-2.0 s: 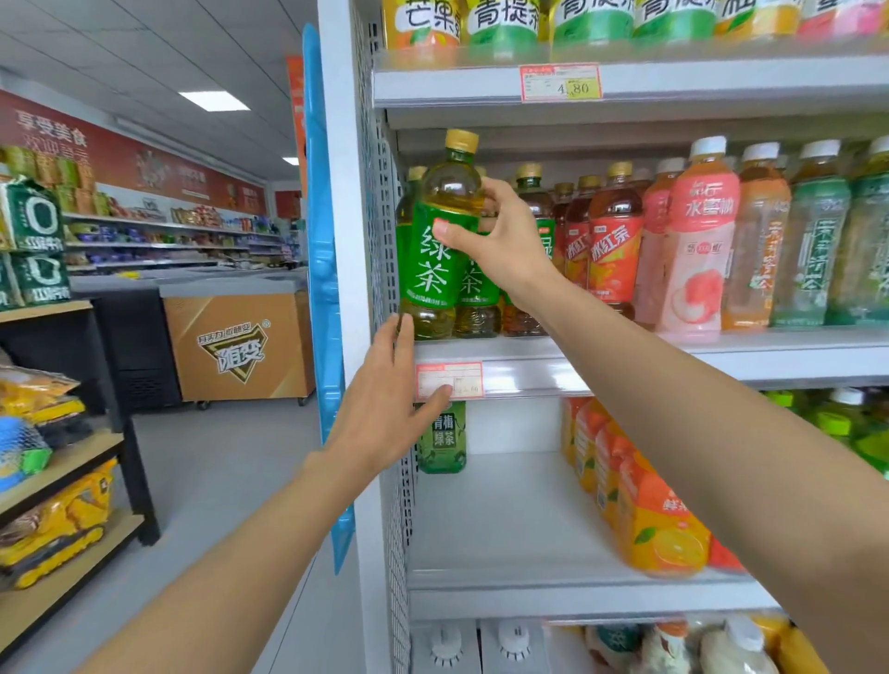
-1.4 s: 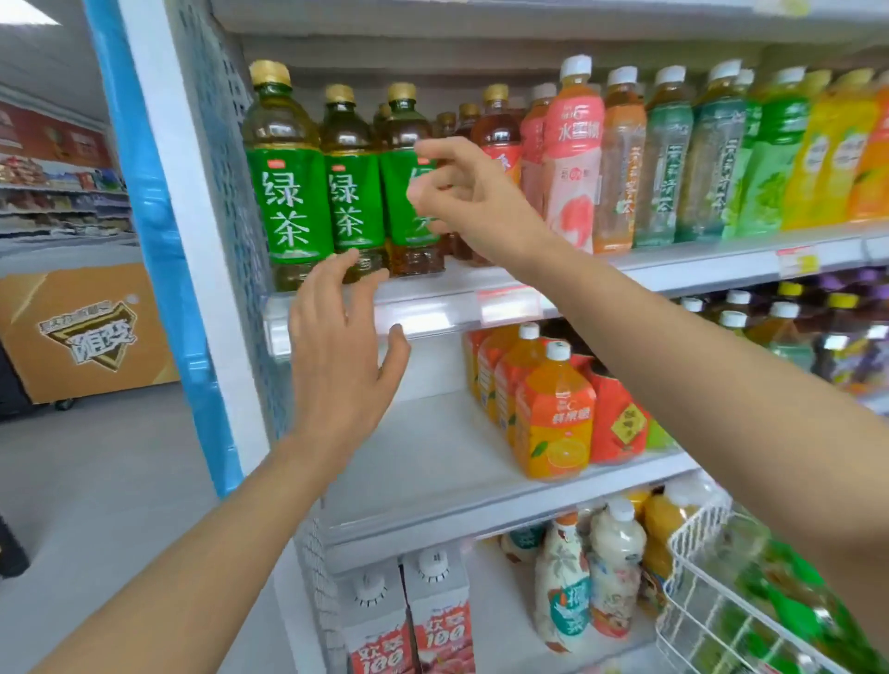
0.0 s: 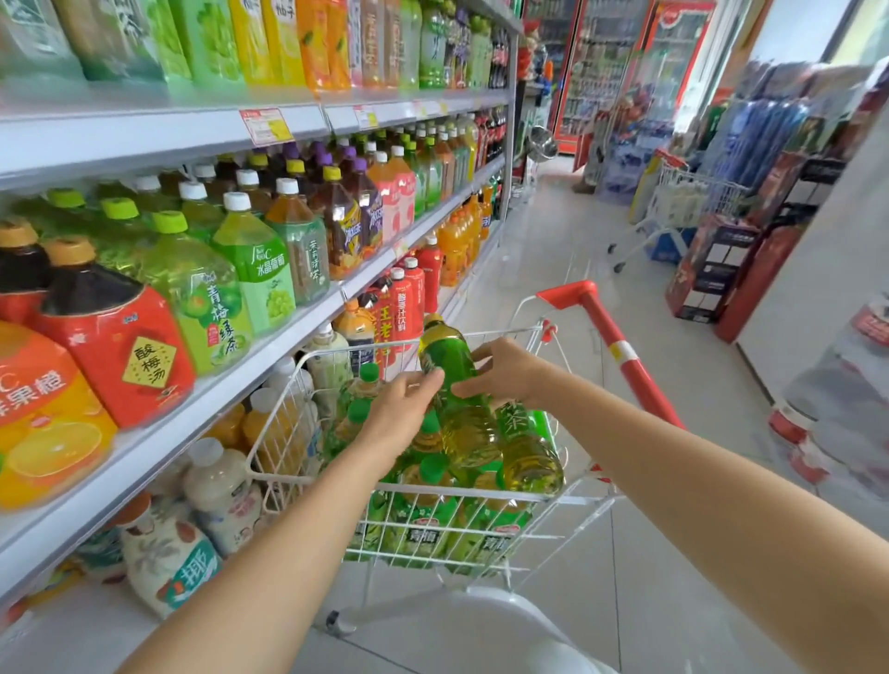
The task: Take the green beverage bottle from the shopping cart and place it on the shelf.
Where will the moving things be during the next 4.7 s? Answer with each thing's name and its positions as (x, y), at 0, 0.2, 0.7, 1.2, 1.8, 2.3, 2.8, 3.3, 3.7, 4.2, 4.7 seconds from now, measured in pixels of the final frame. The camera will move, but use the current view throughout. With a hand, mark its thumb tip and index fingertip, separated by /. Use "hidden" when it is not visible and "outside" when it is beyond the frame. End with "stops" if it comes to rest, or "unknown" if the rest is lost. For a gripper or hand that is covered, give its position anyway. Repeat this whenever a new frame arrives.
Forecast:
green tea bottle with yellow cap: (458, 392) (454, 389) (399, 394) (208, 294) hidden hidden hidden hidden outside outside outside
green tea bottle with yellow cap: (525, 442) (525, 442) (522, 435) (316, 286) hidden hidden hidden hidden hidden hidden hidden
green plum tea bottle: (375, 517) (375, 517) (375, 517) (375, 517) hidden hidden hidden hidden hidden hidden (356, 500)
left hand: (446, 367)/(434, 370) (461, 373)/(450, 371) (404, 378)/(383, 373) (223, 326)/(173, 307) unknown
right hand: (448, 391)/(471, 361) (454, 387)/(465, 361) (493, 435)/(528, 405) (318, 313)/(344, 282) unknown

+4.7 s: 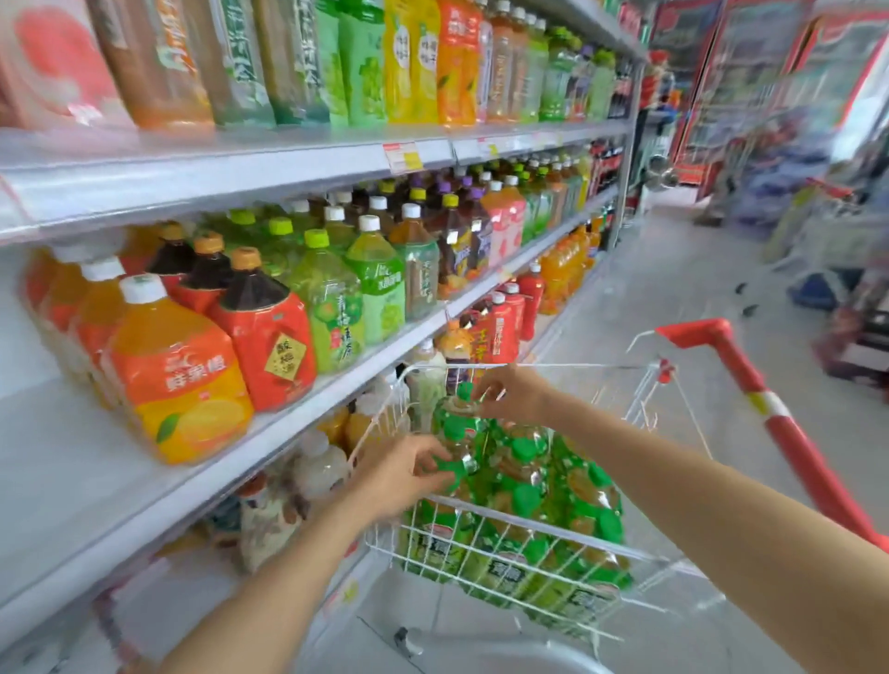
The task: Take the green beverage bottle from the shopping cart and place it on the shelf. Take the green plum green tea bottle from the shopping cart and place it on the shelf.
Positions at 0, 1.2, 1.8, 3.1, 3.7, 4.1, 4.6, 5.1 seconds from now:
green plum tea bottle: (442, 517) (377, 384) outside outside outside outside outside outside
green plum tea bottle: (514, 466) (499, 378) outside outside outside outside stops
left hand: (458, 482)/(452, 463) (373, 278)/(360, 288) outside outside outside outside outside outside
right hand: (478, 413)/(476, 403) (477, 300)/(482, 282) (37, 292)/(71, 261) outside outside outside outside outside

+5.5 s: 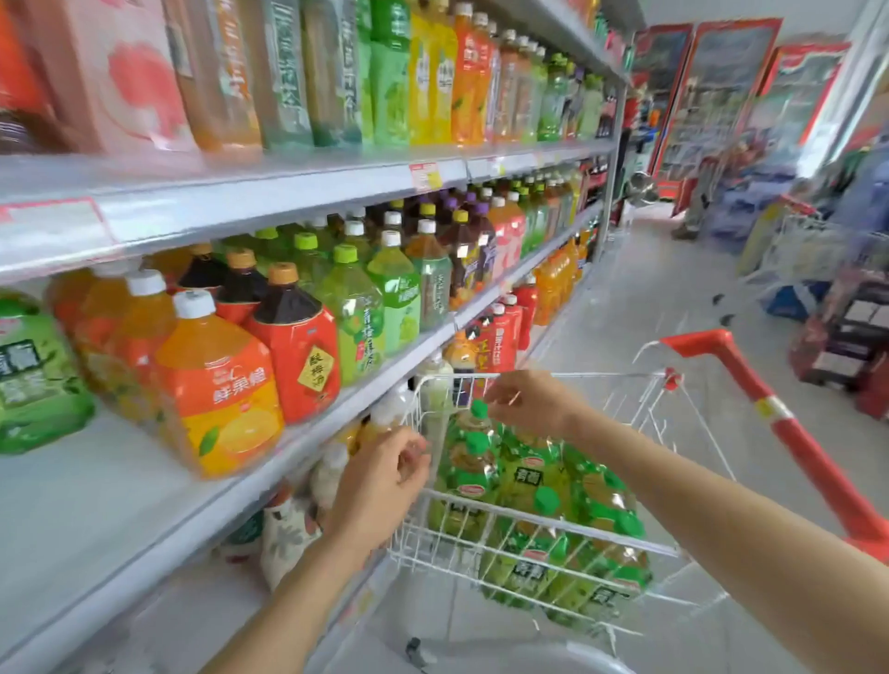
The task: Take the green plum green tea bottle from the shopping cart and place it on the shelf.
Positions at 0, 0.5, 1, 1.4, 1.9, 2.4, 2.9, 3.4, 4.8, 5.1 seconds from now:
green plum tea bottle: (468, 489) (473, 489) (457, 417) (221, 385) outside outside outside outside hidden hidden
green plum tea bottle: (528, 552) (534, 532) (542, 446) (371, 418) outside outside outside outside hidden hidden
green plum tea bottle: (472, 424) (472, 424) (472, 424) (472, 424) hidden hidden hidden hidden (475, 456) (474, 454)
left hand: (425, 454)/(429, 450) (487, 461)/(486, 433) (457, 368)/(435, 346) (224, 284)/(181, 268) outside outside outside outside (504, 430)/(490, 394) (495, 420)/(488, 396)
right hand: (490, 410)/(489, 404) (537, 509)/(538, 482) (524, 402)/(536, 384) (377, 306)/(397, 285) (15, 382)/(44, 329) outside outside outside (615, 485)/(607, 454) (612, 500)/(604, 471)

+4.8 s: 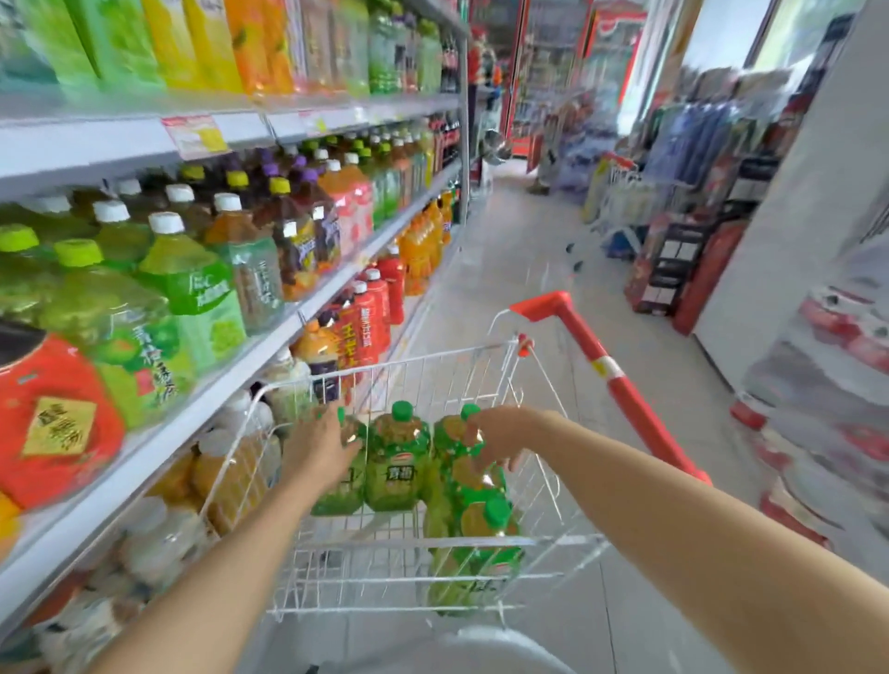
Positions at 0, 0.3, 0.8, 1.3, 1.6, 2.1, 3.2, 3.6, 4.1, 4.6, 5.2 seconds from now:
green plum tea bottle: (338, 466) (335, 455) (312, 466) outside hidden hidden hidden hidden hidden hidden hidden
green plum tea bottle: (472, 486) (467, 486) (449, 471) (302, 482) outside outside outside outside outside stops
green plum tea bottle: (397, 459) (397, 459) (397, 459) (397, 459) (397, 459) (397, 459) (397, 459) (397, 459) (397, 459) (396, 460) (362, 453)
left hand: (360, 435)/(340, 396) (350, 424)/(339, 398) (328, 400)/(308, 378) outside unknown
right hand: (478, 469)/(471, 435) (477, 484)/(470, 452) (452, 441)/(446, 417) (268, 367)/(274, 346) outside outside outside outside (168, 389)/(160, 386) (396, 433)/(401, 414) (366, 386)/(360, 369)

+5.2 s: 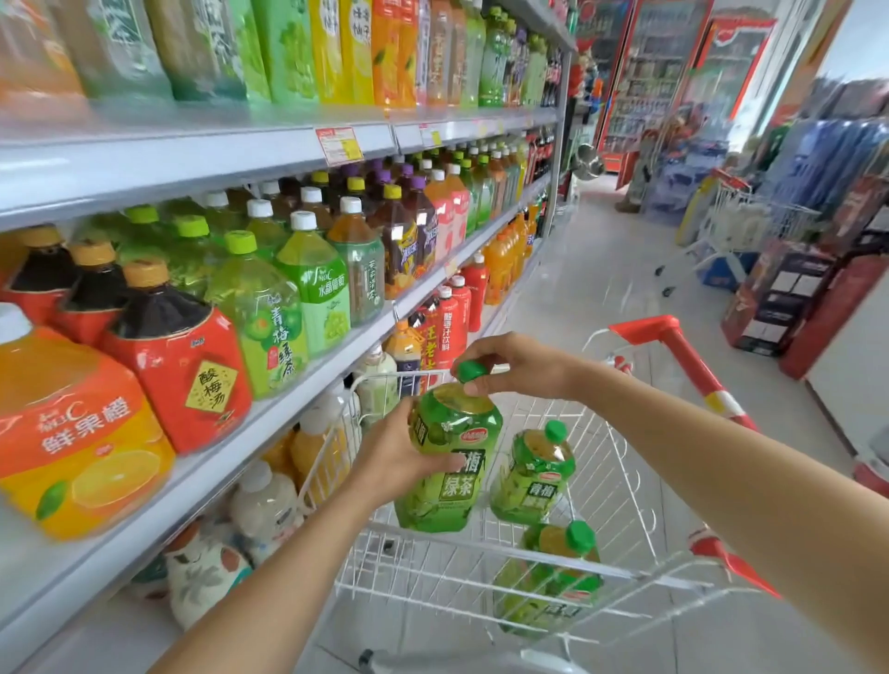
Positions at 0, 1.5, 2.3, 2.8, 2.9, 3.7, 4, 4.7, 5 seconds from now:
green plum tea bottle: (449, 452) (244, 381) hidden hidden hidden outside outside outside outside
green plum tea bottle: (533, 472) (459, 401) outside outside outside outside stops
left hand: (469, 461)/(434, 405) (277, 398)/(200, 328) unknown
right hand: (464, 386)/(457, 370) (467, 346)/(461, 314) outside outside outside outside outside outside (206, 367)/(202, 361)

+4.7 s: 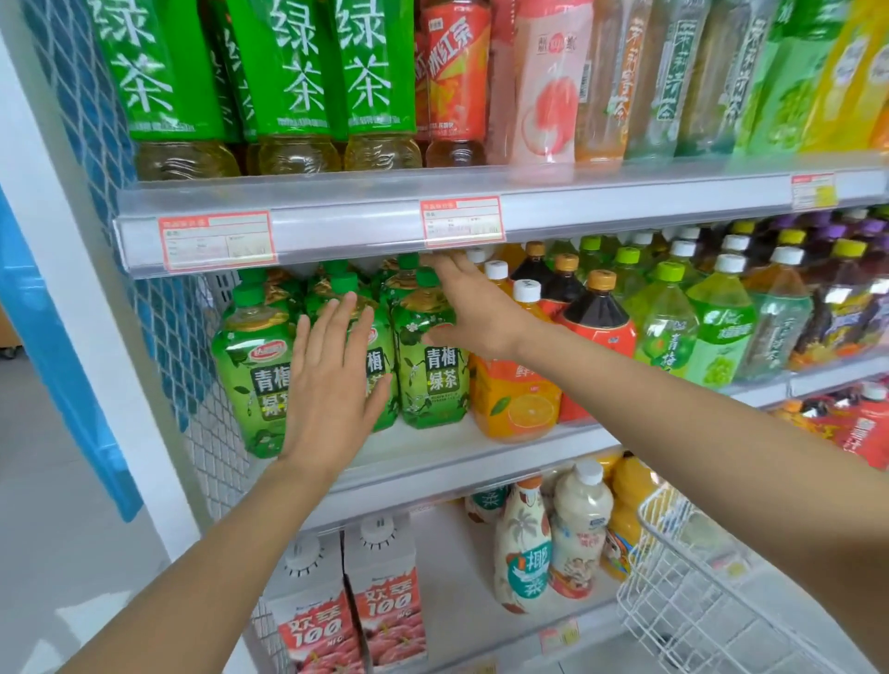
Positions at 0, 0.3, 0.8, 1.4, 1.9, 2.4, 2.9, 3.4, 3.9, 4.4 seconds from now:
green plum tea bottle: (431, 350) (448, 379) (448, 379) (448, 379) (448, 379) (448, 379) (448, 379) (448, 379) (448, 379) (436, 354)
green plum tea bottle: (364, 354) (364, 354) (364, 354) (364, 354) (364, 354) (364, 354) (364, 354) (344, 367) (359, 369) (371, 382)
green plum tea bottle: outside outside outside outside (729, 502) (335, 365) (265, 397) (257, 400) (268, 395) (268, 395)
left hand: (385, 370)/(365, 310) (620, 469)/(626, 430) outside/(847, 642) (838, 670)/(841, 588) (753, 535)/(693, 425) (382, 405)/(323, 317) (271, 411)/(224, 348) (287, 416)/(209, 354) (323, 414)/(254, 338) (388, 390)/(349, 319)
right hand: (424, 337)/(425, 256) (636, 356)/(632, 351) outside outside (734, 383)/(730, 384) (355, 388)/(359, 296) (260, 397)/(282, 324) (283, 328)/(297, 284) (337, 299)/(334, 279) (387, 278)/(381, 254)

